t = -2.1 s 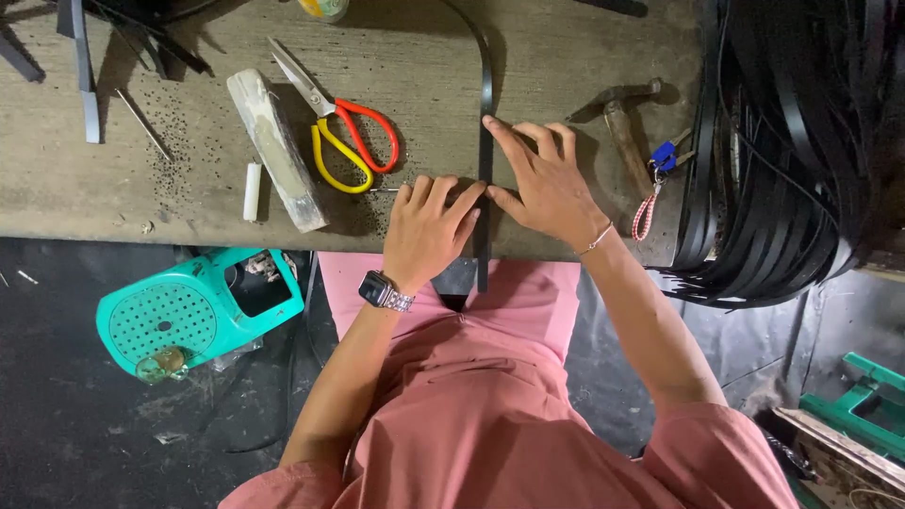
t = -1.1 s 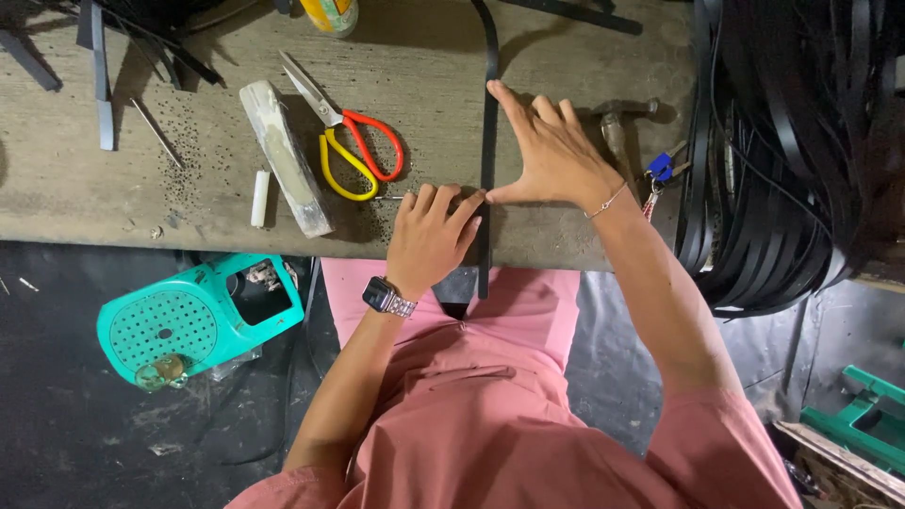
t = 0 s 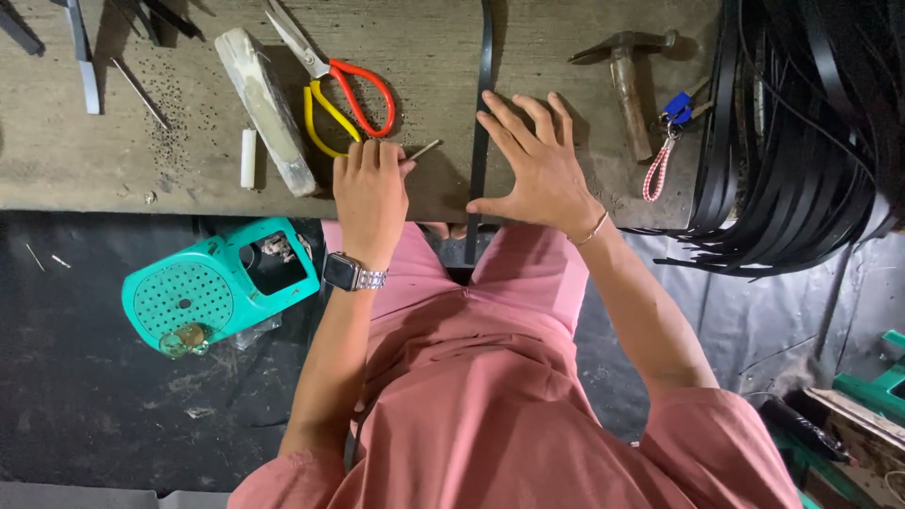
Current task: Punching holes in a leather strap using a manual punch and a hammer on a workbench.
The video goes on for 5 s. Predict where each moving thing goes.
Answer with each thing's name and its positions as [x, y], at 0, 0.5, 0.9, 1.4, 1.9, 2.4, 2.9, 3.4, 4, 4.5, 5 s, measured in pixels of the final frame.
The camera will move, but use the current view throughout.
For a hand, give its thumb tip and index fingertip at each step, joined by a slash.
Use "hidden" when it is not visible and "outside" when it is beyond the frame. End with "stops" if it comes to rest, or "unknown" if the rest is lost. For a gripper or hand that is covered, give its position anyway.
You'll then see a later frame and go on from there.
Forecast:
wooden-handled hammer: [628, 91] [628, 91] [628, 91] [628, 91] [628, 91] [628, 91] [628, 91] [628, 91] [600, 144] [598, 190] [604, 106]
thin metal hole punch: [419, 154] [413, 149] [415, 160] [431, 128] [438, 134] [462, 140] [466, 143] [476, 157] stops
left hand: [408, 159]/[396, 161] [398, 167]/[389, 170] [419, 169]/[424, 174] [433, 127]/[433, 122] [447, 141]/[442, 132] [466, 146]/[466, 138] [468, 146]/[470, 139] [475, 161]/[477, 160] [471, 161]/[483, 165] [473, 160]/[484, 166] [479, 165]/[485, 162]
right hand: [462, 211]/[480, 114] [466, 215]/[480, 111] [458, 207]/[481, 111] [463, 196]/[479, 92] [461, 203]/[475, 107] [460, 202]/[475, 107] [461, 201]/[475, 105] [539, 108]/[556, 89] [577, 161]/[593, 164] [541, 200]/[572, 191] [592, 116]/[618, 86]

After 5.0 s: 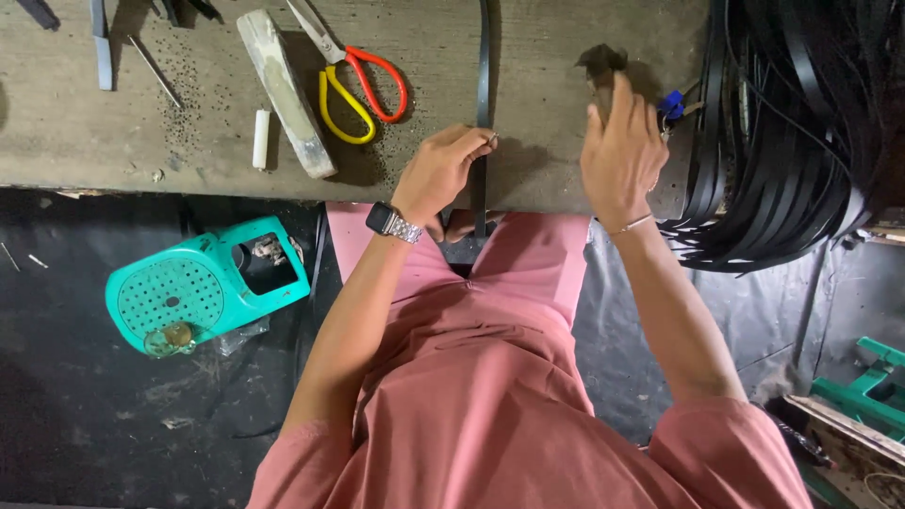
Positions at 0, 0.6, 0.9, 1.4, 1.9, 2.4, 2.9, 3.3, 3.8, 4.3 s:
wooden-handled hammer: [605, 93] [583, 103] [583, 103] [583, 103] [579, 98] [547, 142] [549, 137] [582, 95] [590, 100] [590, 100]
thin metal hole punch: [491, 141] [467, 97] [472, 114] [476, 113] [486, 130] [488, 135] [486, 134] [488, 131] [445, 101] [454, 104]
left hand: [486, 149]/[492, 145] [467, 96]/[476, 104] [479, 119]/[480, 123] [482, 118]/[481, 123] [482, 143]/[490, 133] [483, 142]/[487, 142] [482, 140]/[488, 144] [477, 137]/[488, 144] [450, 104]/[459, 119] [462, 110]/[461, 112]
right hand: [592, 105]/[617, 76] [472, 174]/[495, 134] [471, 177]/[487, 130] [471, 177]/[488, 130] [571, 125]/[605, 83] [538, 181]/[554, 163] [550, 169]/[562, 170] [575, 122]/[593, 90] [470, 171]/[488, 114] [487, 145]/[490, 111]

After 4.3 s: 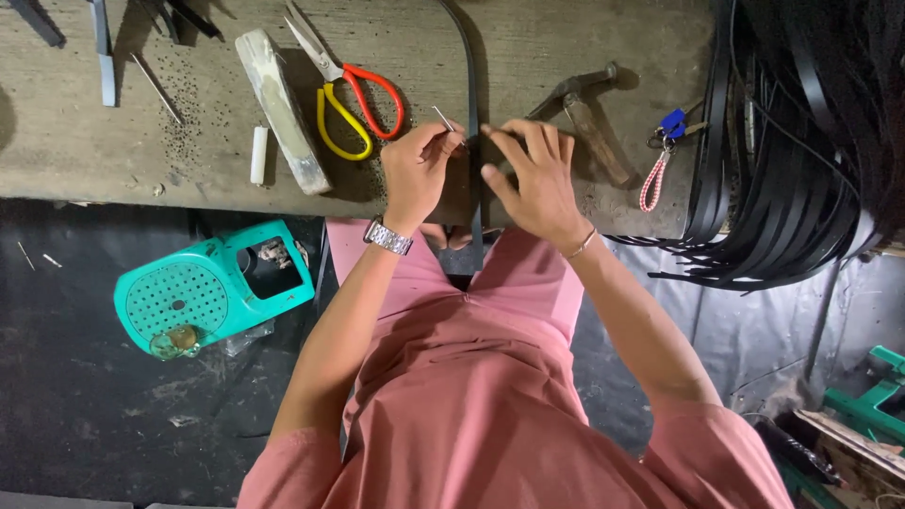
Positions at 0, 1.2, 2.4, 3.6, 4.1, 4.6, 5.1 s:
wooden-handled hammer: [588, 124] [588, 124] [588, 124] [531, 159] [581, 118] stops
thin metal hole punch: [450, 126] [462, 135] [471, 143] [478, 152] [477, 145] [439, 126] [462, 137]
left hand: [458, 132]/[457, 133] [469, 140]/[470, 144] [477, 148]/[475, 156] [468, 155]/[472, 166] [466, 154]/[478, 159] [440, 125]/[450, 136] [467, 139]/[471, 149]
right hand: [483, 167]/[487, 133] [465, 190]/[475, 135] [485, 172]/[496, 127] [530, 185]/[552, 183] [510, 159]/[512, 129] [460, 193]/[473, 137] [458, 204]/[476, 148]

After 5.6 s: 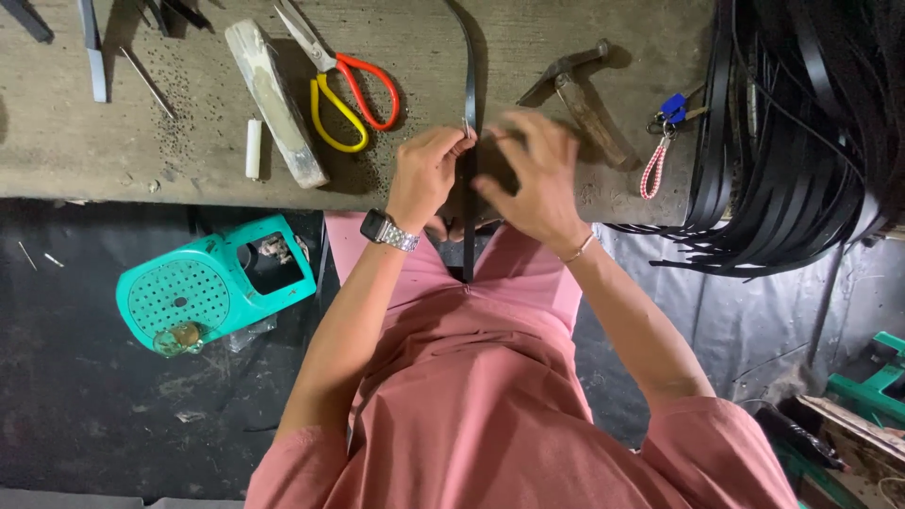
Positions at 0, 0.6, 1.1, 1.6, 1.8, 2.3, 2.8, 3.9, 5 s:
wooden-handled hammer: [581, 106] [554, 141] [523, 132] [567, 95] [573, 113] [573, 113] [573, 113] [516, 152] [578, 98]
thin metal hole punch: [467, 130] [475, 137] [476, 143] [474, 136] [474, 137] [429, 121] [454, 129] [471, 142] [471, 135]
black leather strap: [471, 124] [471, 124] [471, 124] [471, 124] [469, 122] [465, 137] [466, 141] [467, 155] [465, 125]
left hand: [467, 137]/[470, 147] [466, 144]/[470, 155] [468, 145]/[470, 157] [466, 143]/[476, 150] [470, 144]/[474, 149] [429, 121]/[441, 134] [457, 129]/[464, 137] [461, 143]/[469, 152] [460, 144]/[469, 149]
right hand: [469, 177]/[485, 133] [545, 170]/[558, 148] [515, 164]/[536, 142] [547, 128]/[547, 102] [460, 175]/[475, 122] [457, 198]/[468, 141] [455, 205]/[471, 141] [514, 177]/[532, 150] [464, 167]/[472, 118]

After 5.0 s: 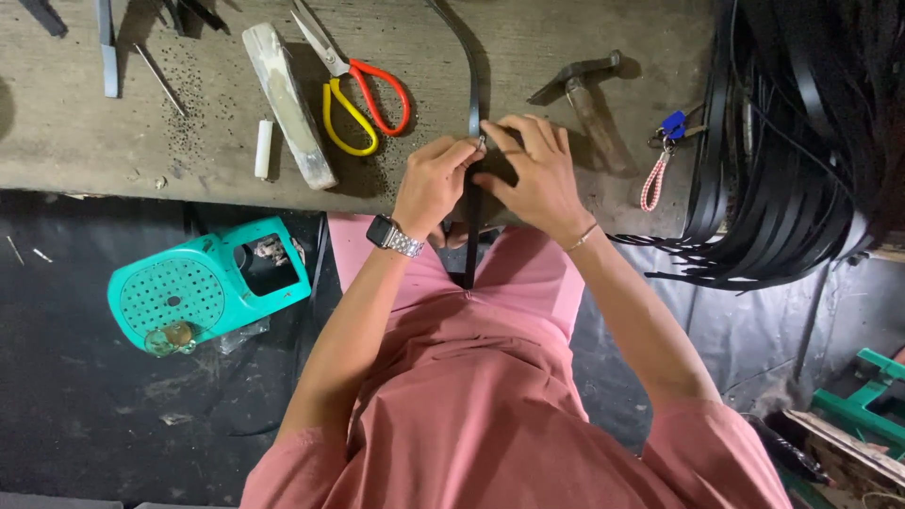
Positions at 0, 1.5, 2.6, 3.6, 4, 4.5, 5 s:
wooden-handled hammer: [587, 110] [583, 106] [583, 100] [593, 109] [593, 109] [588, 103] [558, 143]
thin metal hole punch: [481, 143] [475, 137] [471, 137] [462, 133] [465, 133] [478, 137] [480, 138]
left hand: [469, 151]/[479, 156] [464, 144]/[473, 147] [466, 147]/[480, 144] [463, 133]/[471, 141] [464, 134]/[474, 143] [465, 147]/[478, 152] [471, 145]/[480, 150]
right hand: [472, 174]/[483, 126] [575, 125]/[588, 115] [573, 120]/[582, 90] [467, 190]/[479, 142] [468, 189]/[480, 142] [585, 114]/[599, 105] [558, 164]/[569, 156]

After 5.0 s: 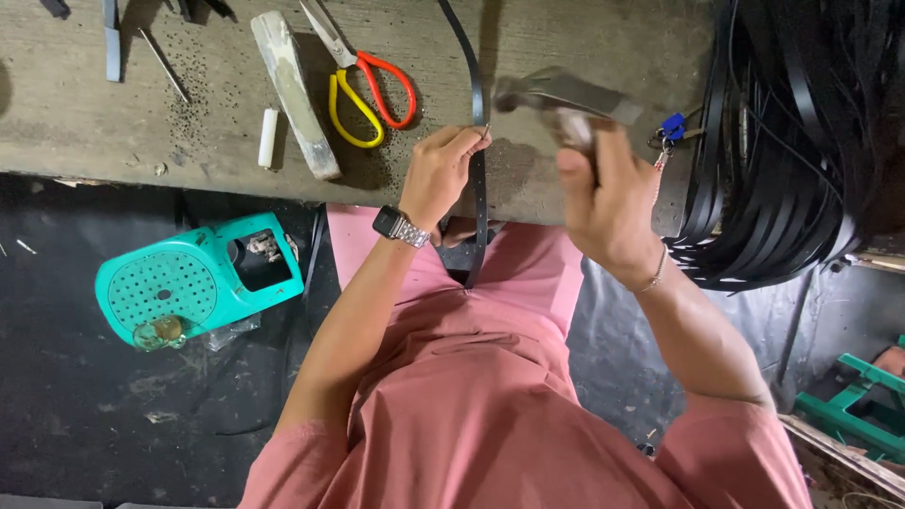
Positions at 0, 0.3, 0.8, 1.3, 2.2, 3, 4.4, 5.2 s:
wooden-handled hammer: [575, 130] [548, 128] [598, 105] [598, 105] [598, 105] [545, 130] [598, 109] [598, 109]
thin metal hole punch: [486, 131] [485, 131] [484, 131] [465, 122] [480, 128] [487, 134] [461, 119] [469, 125]
left hand: [477, 138]/[486, 144] [475, 138]/[483, 147] [479, 137]/[484, 146] [468, 124]/[473, 132] [470, 144]/[484, 138] [477, 144]/[486, 147] [463, 121]/[471, 136] [470, 132]/[478, 140]
right hand: [569, 154]/[577, 149] [544, 147]/[560, 134] [489, 152]/[486, 114] [469, 183]/[482, 136] [533, 132]/[548, 104] [541, 151]/[558, 147] [468, 177]/[483, 131] [464, 184]/[488, 134]

